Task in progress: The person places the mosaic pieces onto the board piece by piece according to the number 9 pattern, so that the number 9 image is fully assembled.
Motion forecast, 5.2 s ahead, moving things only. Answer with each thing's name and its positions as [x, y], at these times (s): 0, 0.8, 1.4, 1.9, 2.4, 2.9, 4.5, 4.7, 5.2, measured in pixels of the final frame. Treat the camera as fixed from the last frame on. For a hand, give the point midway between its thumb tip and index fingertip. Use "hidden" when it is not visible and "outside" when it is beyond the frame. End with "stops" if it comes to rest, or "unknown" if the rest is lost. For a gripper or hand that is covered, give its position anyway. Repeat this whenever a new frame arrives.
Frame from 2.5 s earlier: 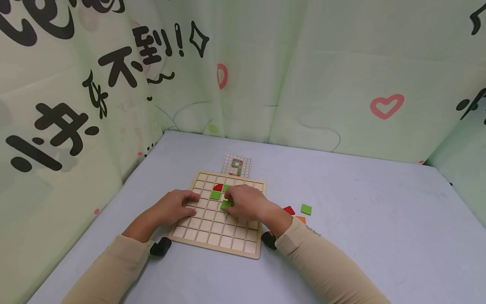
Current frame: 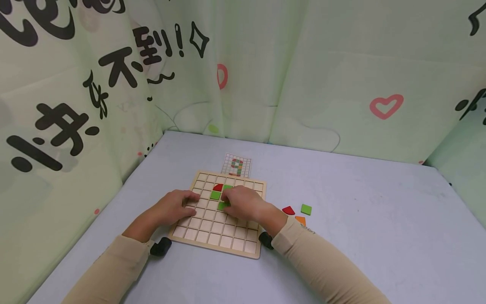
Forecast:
right hand: [230, 204] [230, 206] [231, 205] [235, 203] [248, 201] [265, 199] [290, 206] stops

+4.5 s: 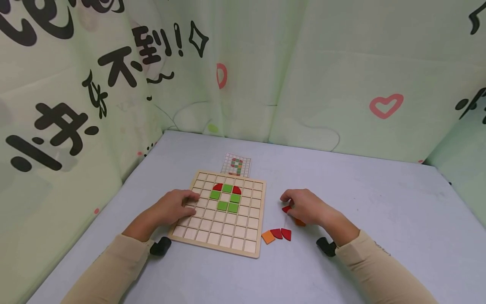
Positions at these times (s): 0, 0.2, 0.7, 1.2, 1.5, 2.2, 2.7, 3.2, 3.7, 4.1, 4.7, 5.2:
red quarter-circle tile: [286, 209] [285, 208] [284, 207] [283, 206] [282, 206] [282, 205] [282, 205] [282, 205] [281, 205] [280, 206] stops

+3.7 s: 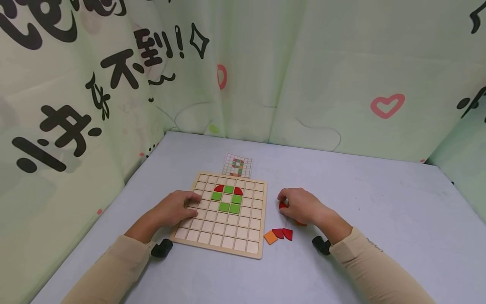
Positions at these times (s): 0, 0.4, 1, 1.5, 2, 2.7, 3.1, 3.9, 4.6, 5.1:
red quarter-circle tile: [283, 205] [281, 205] [281, 204] [279, 203] [258, 201] [236, 201] [228, 202] [219, 204] stops
right hand: [285, 205] [284, 204] [285, 204] [282, 202] [263, 200] [242, 201] [233, 201] [225, 205] stops

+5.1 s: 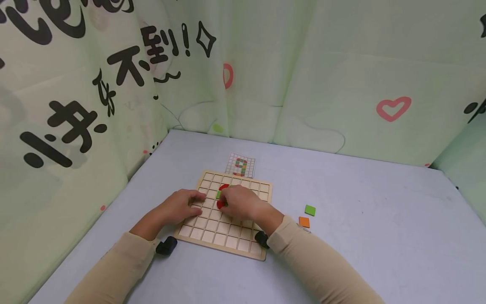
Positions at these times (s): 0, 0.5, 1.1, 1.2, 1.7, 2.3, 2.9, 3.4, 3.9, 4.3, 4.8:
right hand: [229, 206] [228, 206] [229, 205] [230, 206] [229, 206] [229, 206] [236, 197] [248, 194] [265, 194] [277, 196] [297, 199]

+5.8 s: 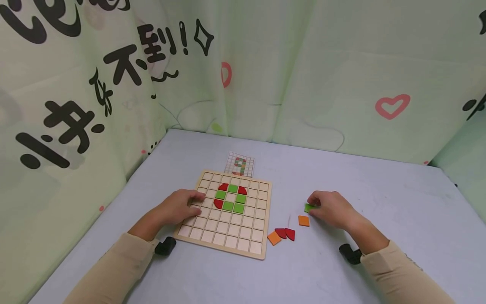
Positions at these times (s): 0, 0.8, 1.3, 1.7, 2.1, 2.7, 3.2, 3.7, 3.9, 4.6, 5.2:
green square tile: [308, 208] [308, 208] [308, 207] [294, 205] [275, 204] [260, 207] [249, 211] [243, 217] [241, 218] [237, 219] [235, 219]
right hand: [314, 207] [314, 208] [313, 206] [299, 204] [281, 203] [265, 206] [255, 210] [248, 216] [247, 216] [243, 217] [242, 217]

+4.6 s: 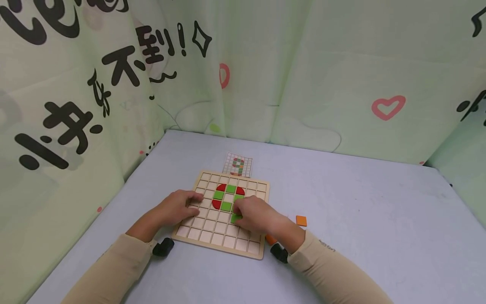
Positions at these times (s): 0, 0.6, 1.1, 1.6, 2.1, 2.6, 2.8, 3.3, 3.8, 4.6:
right hand: [241, 217] [240, 217] [240, 218] [241, 217] [249, 210] [269, 205] [280, 205] [300, 211] [307, 216] [306, 216]

